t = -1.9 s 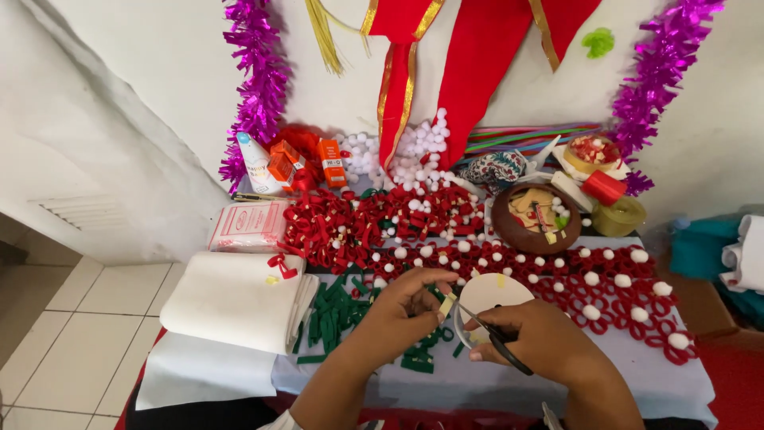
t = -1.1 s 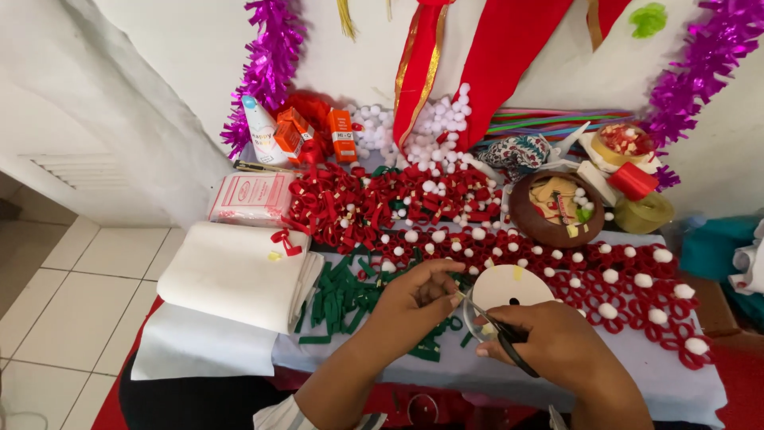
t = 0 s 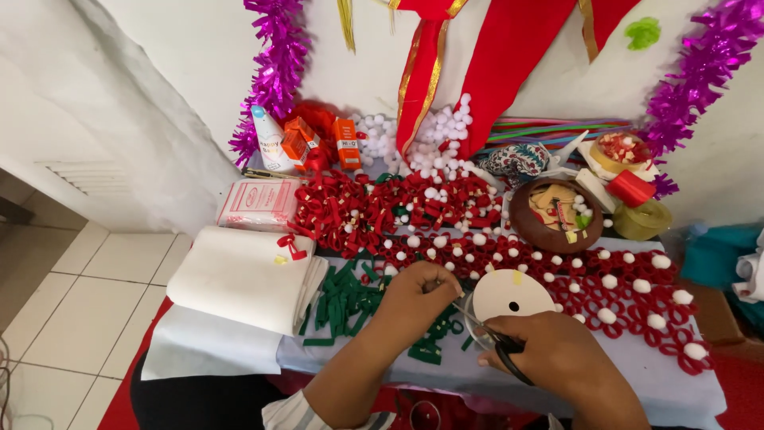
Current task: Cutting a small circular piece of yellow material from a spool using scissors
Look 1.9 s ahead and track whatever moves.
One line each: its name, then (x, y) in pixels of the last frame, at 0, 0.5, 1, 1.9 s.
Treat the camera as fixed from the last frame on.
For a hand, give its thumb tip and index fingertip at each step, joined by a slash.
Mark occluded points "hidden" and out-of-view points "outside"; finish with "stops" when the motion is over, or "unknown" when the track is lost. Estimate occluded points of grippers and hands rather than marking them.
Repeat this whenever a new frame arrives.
black-handled scissors: (492, 338) (512, 292) (500, 303) (496, 309)
left hand: (455, 283)/(457, 293) (464, 301)/(448, 323) (451, 307)/(445, 328) (453, 313)/(442, 337)
right hand: (483, 356)/(484, 329) (486, 292)/(503, 258) (480, 308)/(490, 274) (479, 309)/(485, 276)

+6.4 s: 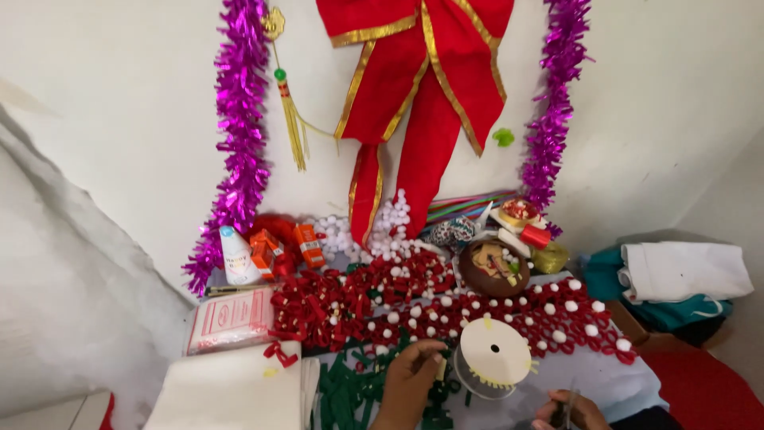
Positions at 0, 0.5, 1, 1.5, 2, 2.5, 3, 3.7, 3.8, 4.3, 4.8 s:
black-handled scissors: (567, 412) (493, 417) (492, 420) (492, 420) (491, 421) (500, 427) outside (512, 425) (510, 422) (501, 417) (502, 415)
small yellow tape strip: (442, 369) (440, 373) (449, 379) (452, 385) (451, 387) (456, 385) (463, 398) hidden hidden hidden (447, 377)
left hand: (435, 348)/(446, 346) (441, 365)/(434, 331) (449, 374)/(432, 332) (453, 377)/(422, 330) (452, 377)/(420, 333) (453, 379)/(459, 382) (459, 392)/(462, 396) (453, 374)/(467, 368) (455, 373)/(468, 371) (456, 373)/(470, 372) (445, 374)/(445, 347)
right hand: (536, 429)/(552, 388) outside/(482, 402) outside/(486, 410) outside/(488, 411) outside/(487, 414) outside/(494, 416) outside/(500, 423) outside/(503, 429) outside/(502, 427) (475, 422)/(495, 425) (476, 422)/(492, 413)

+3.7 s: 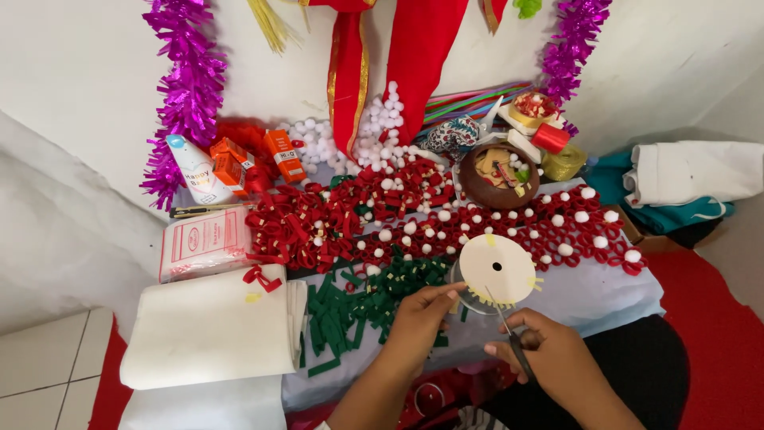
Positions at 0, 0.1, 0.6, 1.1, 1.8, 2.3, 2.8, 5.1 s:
black-handled scissors: (512, 338) (510, 336) (501, 333) (503, 330) (504, 349) (505, 353) (506, 350) hidden
small yellow tape strip: hidden hidden hidden (444, 293) (462, 316) (467, 322) (464, 328) hidden
left hand: (451, 291)/(466, 284) (453, 291)/(466, 287) (454, 290)/(469, 287) (443, 291)/(443, 262) (457, 320)/(476, 286) (457, 326)/(484, 295) (457, 331)/(486, 306) (429, 308)/(437, 291)
right hand: (485, 348)/(502, 342) (483, 347)/(501, 341) (474, 338)/(494, 340) (475, 339)/(492, 329) (484, 373)/(496, 353) stops

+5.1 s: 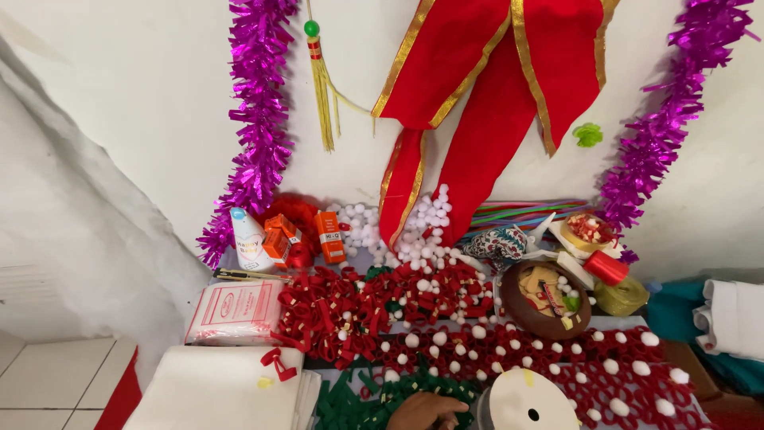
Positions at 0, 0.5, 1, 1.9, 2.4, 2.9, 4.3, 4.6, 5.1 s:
small yellow tape strip: hidden hidden (460, 419) outside outside outside outside stops
left hand: (453, 424)/(464, 405) (459, 397)/(457, 404) (452, 417)/(454, 378) outside/(473, 403) outside/(473, 406) outside/(476, 412) outside/(466, 401) stops

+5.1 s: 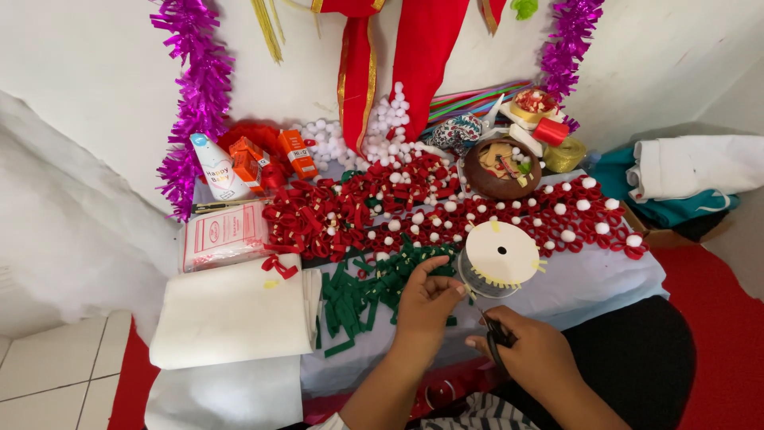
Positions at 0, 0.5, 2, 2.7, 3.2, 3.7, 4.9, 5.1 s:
black-handled scissors: (491, 327) (492, 329) hidden hidden (494, 310) (481, 368) (457, 403) (465, 395)
small yellow tape strip: (469, 291) (470, 293) (436, 287) hidden hidden hidden hidden hidden
left hand: (461, 286)/(448, 260) (462, 287)/(450, 261) (425, 275)/(434, 282) (427, 264)/(435, 265) (437, 268)/(443, 269) (441, 279)/(446, 277) (466, 258)/(466, 267) (467, 259)/(467, 266)

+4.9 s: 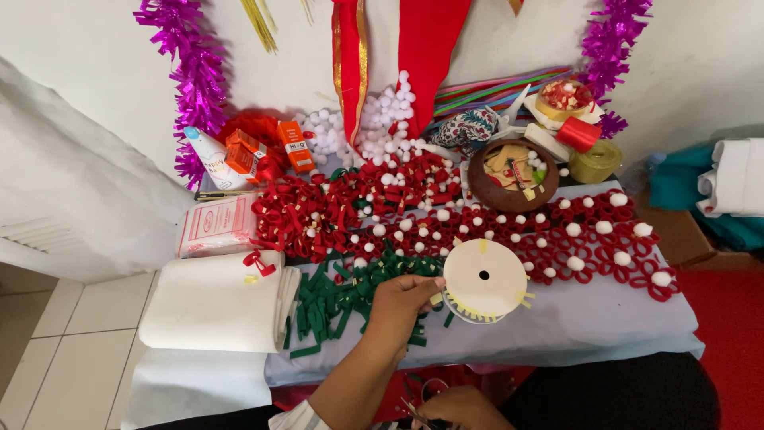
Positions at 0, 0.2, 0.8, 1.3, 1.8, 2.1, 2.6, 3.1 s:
black-handled scissors: (420, 418) (422, 415) (423, 415) (421, 419) (469, 379) (467, 372) stops
left hand: (441, 279)/(442, 288) (442, 281)/(444, 287) (444, 283)/(447, 291) (451, 285)/(442, 296) (442, 322)/(452, 323) (437, 322)/(446, 322) (443, 338)/(448, 335) (441, 339)/(444, 337)
right hand: outside/(417, 429) outside/(412, 426) outside/(413, 423) outside/(410, 427) (483, 382)/(451, 379) (480, 378)/(452, 370) (484, 376)/(449, 371) (478, 377)/(444, 374)

